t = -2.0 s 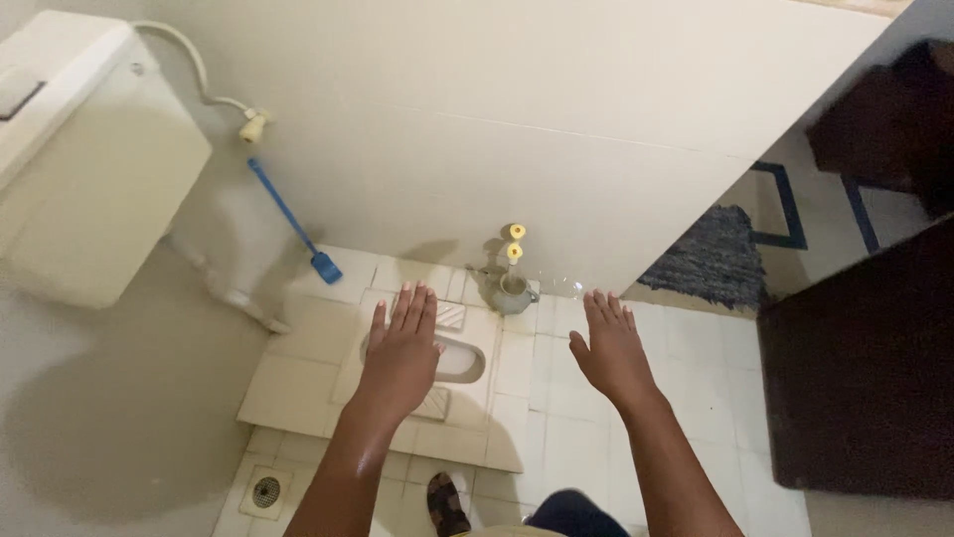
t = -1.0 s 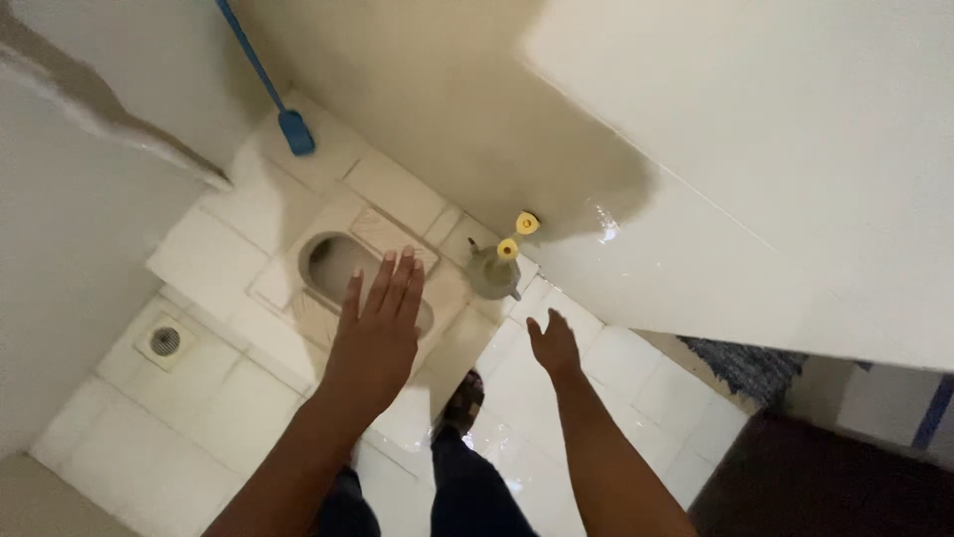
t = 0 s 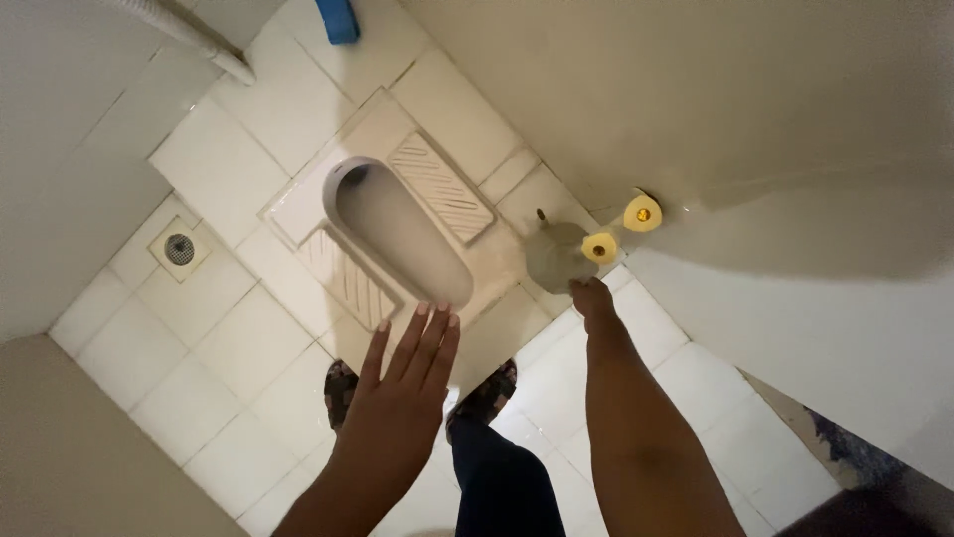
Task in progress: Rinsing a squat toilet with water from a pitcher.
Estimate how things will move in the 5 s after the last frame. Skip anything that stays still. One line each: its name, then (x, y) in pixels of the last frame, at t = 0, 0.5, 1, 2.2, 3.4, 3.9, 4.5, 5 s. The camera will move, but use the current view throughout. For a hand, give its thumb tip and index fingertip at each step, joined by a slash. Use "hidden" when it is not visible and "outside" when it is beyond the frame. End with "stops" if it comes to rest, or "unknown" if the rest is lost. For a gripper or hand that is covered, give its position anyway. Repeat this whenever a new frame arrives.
pale plastic pitcher with spout: (559, 258) (570, 326) (711, 460) (563, 399) (147, 120) outside outside outside
left hand: (431, 390)/(450, 319) (429, 461)/(474, 366) outside outside outside outside outside outside
right hand: (570, 280)/(575, 284) (588, 348)/(588, 352) (752, 461)/(734, 481) (618, 374)/(634, 398) unknown

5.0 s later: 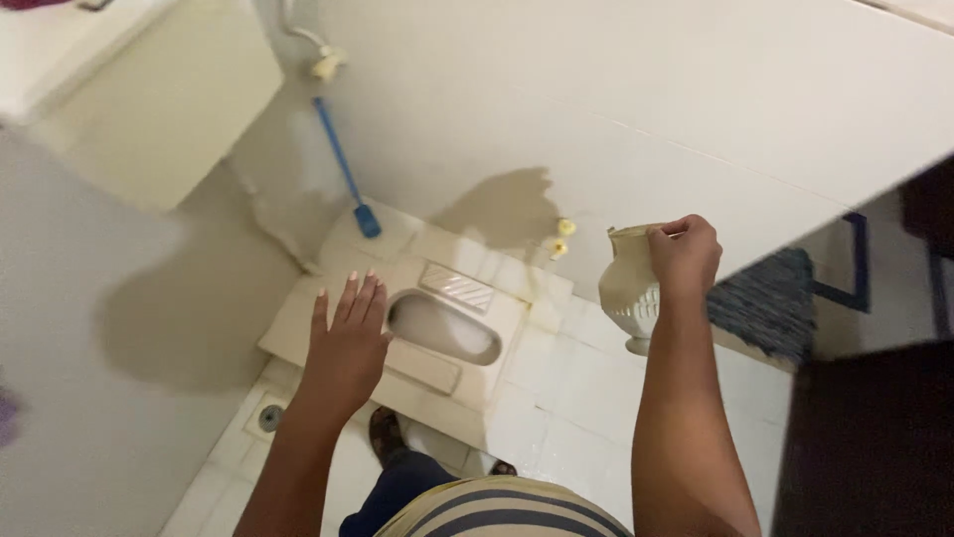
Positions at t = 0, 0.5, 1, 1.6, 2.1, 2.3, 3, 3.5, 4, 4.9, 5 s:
pale plastic pitcher with spout: (632, 286) (459, 202) (299, 211) (245, 267) (359, 218) (424, 229) (669, 292) (702, 295) (652, 281) (615, 260) (614, 261)
left hand: (389, 337)/(380, 286) (250, 341)/(230, 290) (130, 382)/(88, 342) (116, 382)/(68, 342) (189, 317)/(162, 269) (247, 302)/(231, 253) (478, 343)/(471, 292) (505, 377)/(496, 335) (533, 344)/(524, 303) (576, 256)/(560, 242) (575, 253)/(564, 240)
right hand: (651, 235)/(666, 240) (463, 148)/(476, 149) (275, 159)/(288, 153) (206, 226)/(224, 218) (350, 168)/(368, 166) (432, 186)/(459, 201) (680, 257)/(700, 273) (722, 262)/(733, 272) (664, 259)/(671, 260) (620, 254)/(627, 255) (621, 255)/(629, 256)

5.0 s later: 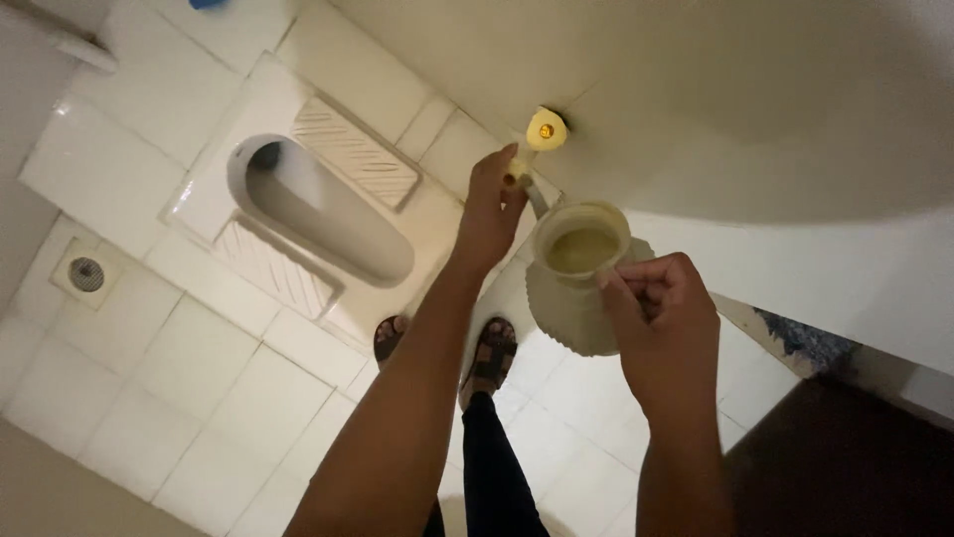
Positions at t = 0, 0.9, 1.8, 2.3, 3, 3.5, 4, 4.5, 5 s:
pale plastic pitcher with spout: (581, 277) (588, 299) (590, 285) (599, 284) (633, 274) (624, 281) (619, 296) (587, 324) (490, 349)
yellow tap knob: (546, 130) (546, 130) (546, 130) (546, 130) (541, 162) (544, 154) (542, 126) stops
left hand: (523, 185)/(511, 145) (514, 153)/(527, 144) (497, 159)/(514, 142) (541, 187)/(505, 145) (554, 167)/(538, 162) (524, 160)/(515, 151) (525, 161)/(489, 175) (421, 279)/(415, 280) (289, 341)/(305, 296)
right hand: (605, 273)/(624, 279) (602, 298)/(617, 302) (614, 289)/(629, 292) (623, 287)/(635, 293) (636, 277)/(648, 282) (622, 279)/(637, 289) (622, 292)/(637, 296) (593, 318)/(610, 314) (503, 339)/(518, 336)

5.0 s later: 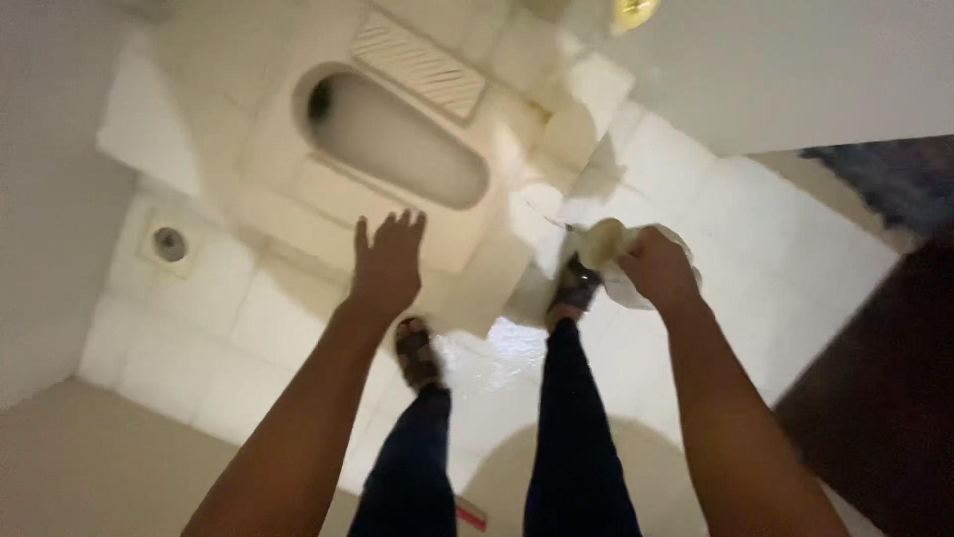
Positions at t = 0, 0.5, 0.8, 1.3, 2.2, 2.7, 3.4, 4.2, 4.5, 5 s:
pale plastic pitcher with spout: (619, 263) (553, 315) (491, 301) (543, 242) (580, 101) (596, 92) (586, 108) stops
yellow tap knob: (634, 9) (634, 9) (634, 9) (634, 9) (690, 51) (718, 41) (662, 48) stops
left hand: (409, 258)/(423, 212) (307, 305)/(325, 252) (291, 313)/(302, 255) (336, 296)/(330, 233) (723, 59)/(661, 52) (719, 58)/(702, 9) (558, 149)/(578, 78) outside/(542, 495) outside outside
right hand: (621, 258)/(636, 256) (524, 305)/(545, 294) (454, 288)/(471, 275) (498, 211)/(526, 200) (625, 130)/(636, 131) (647, 80)/(626, 68) (686, 152)/(707, 126) (827, 511)/(914, 441) outside outside

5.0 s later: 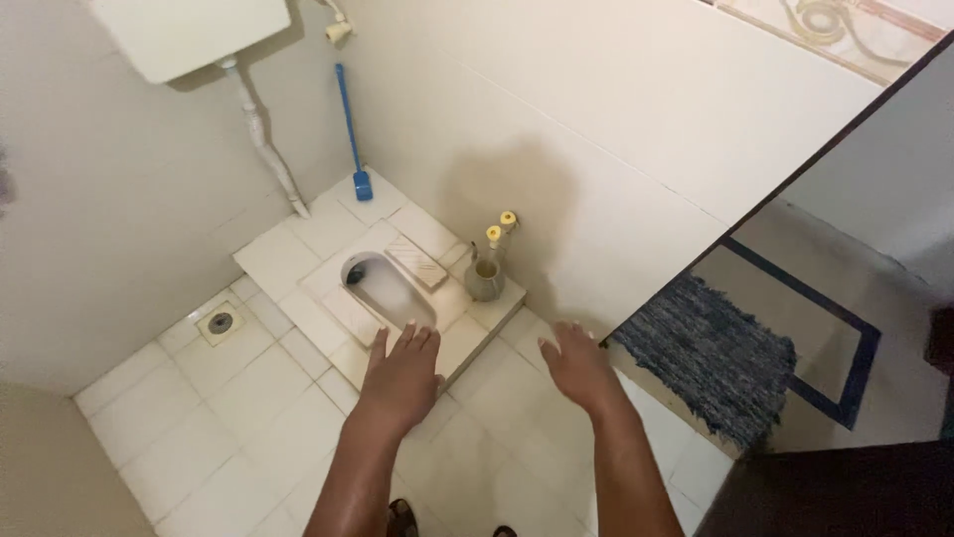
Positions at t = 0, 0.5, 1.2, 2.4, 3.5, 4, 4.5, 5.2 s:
left hand: (436, 385)/(432, 334) (446, 449)/(435, 374) (436, 494)/(423, 414) (445, 489)/(419, 412) (450, 492)/(427, 415) (454, 493)/(432, 414) (452, 487)/(429, 411) (452, 484)/(428, 407)
right hand: (545, 343)/(558, 326) (567, 420)/(586, 381) (552, 455)/(583, 404) (569, 455)/(599, 408) (569, 461)/(603, 413) (572, 457)/(604, 411) (570, 453)/(603, 407) (552, 452)/(584, 404)

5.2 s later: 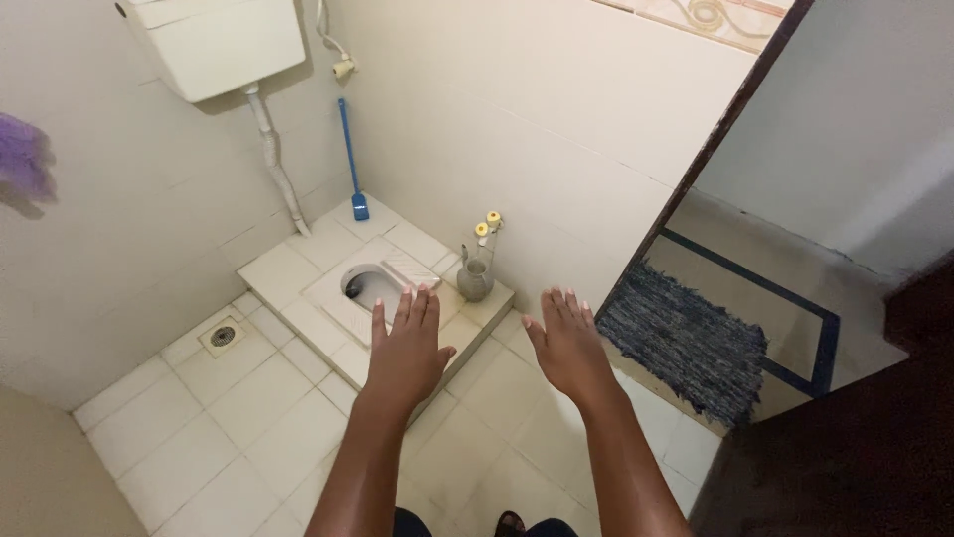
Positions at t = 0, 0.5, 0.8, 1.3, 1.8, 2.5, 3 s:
left hand: (451, 352)/(430, 292) (434, 335)/(415, 283) (413, 296)/(390, 248) (400, 254)/(386, 210) (399, 218)/(383, 187) (399, 219)/(386, 199) (383, 237)/(370, 220)
right hand: (526, 320)/(549, 292) (516, 307)/(532, 274) (491, 269)/(506, 239) (477, 232)/(490, 209) (478, 229)/(488, 215) (497, 269)/(507, 276) (493, 268)/(492, 275)

